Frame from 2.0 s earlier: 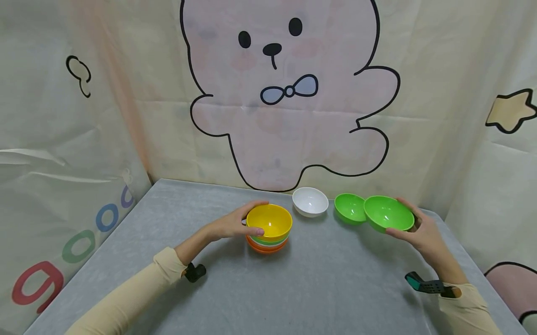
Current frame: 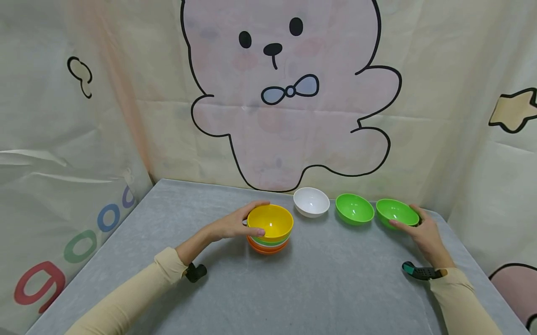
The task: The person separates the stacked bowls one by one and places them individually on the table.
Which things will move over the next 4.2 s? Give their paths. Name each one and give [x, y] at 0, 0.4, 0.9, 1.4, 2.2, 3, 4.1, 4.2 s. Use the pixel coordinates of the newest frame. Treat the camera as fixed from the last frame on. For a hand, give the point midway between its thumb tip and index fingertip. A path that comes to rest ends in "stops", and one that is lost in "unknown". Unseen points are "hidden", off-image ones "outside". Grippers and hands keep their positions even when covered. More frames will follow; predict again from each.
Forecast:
right hand: [407, 213] [406, 215] [413, 216] [423, 213] [410, 207] [372, 203] [338, 213] [335, 214]

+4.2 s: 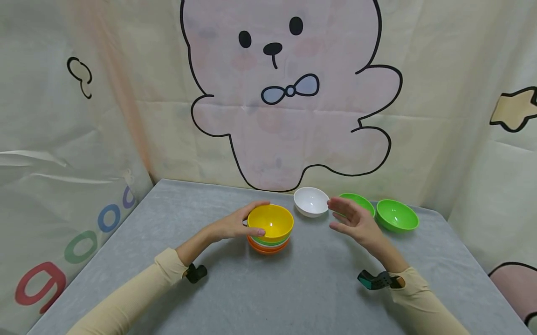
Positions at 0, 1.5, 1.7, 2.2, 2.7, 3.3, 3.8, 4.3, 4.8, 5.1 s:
yellow bowl: [270, 223] [270, 223] [270, 223] [270, 223] [271, 223] [270, 222] [274, 218] [289, 209] [292, 212] [293, 216]
right hand: [336, 214] [293, 220] [289, 219] [282, 220] [278, 220] [278, 221] [281, 217] [295, 209] [299, 212] [300, 216]

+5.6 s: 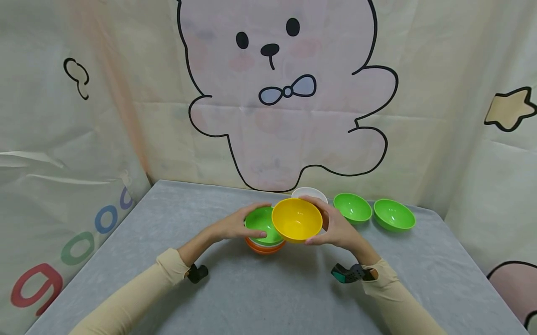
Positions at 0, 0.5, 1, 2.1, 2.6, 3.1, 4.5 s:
yellow bowl: [297, 220] [310, 221] [320, 225] [355, 229] [366, 230] [379, 232] [436, 241]
right hand: [304, 220] [318, 220] [328, 224] [364, 229] [376, 231] [388, 234] [447, 241]

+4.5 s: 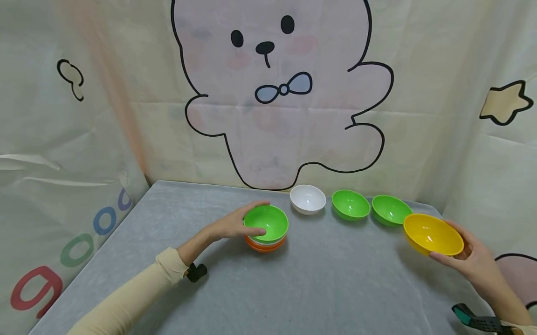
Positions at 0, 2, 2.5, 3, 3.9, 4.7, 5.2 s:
yellow bowl: [433, 235] [438, 222] stops
right hand: [443, 236] [452, 225] unknown

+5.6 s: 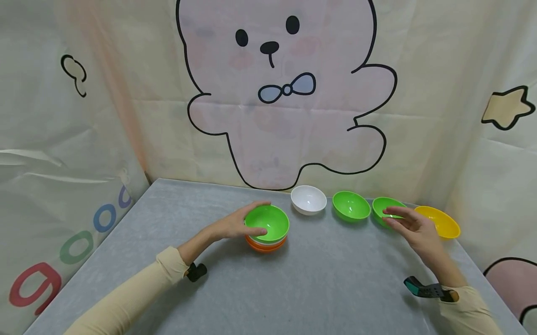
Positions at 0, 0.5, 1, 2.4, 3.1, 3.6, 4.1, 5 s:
right hand: [393, 218] [374, 214] [356, 213] [307, 217] [286, 221] [276, 224] [273, 224] [279, 217]

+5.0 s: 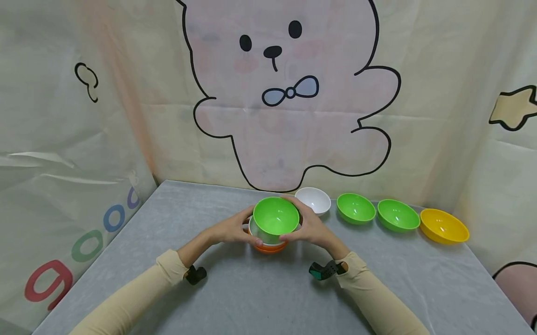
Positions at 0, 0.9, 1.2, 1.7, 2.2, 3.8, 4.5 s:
green bowl: [276, 217] [298, 213] [304, 214] [314, 216] [324, 222] [374, 233] [406, 246]
right hand: [282, 218] [304, 213] [310, 215] [320, 217] [332, 223] [382, 235] [416, 244]

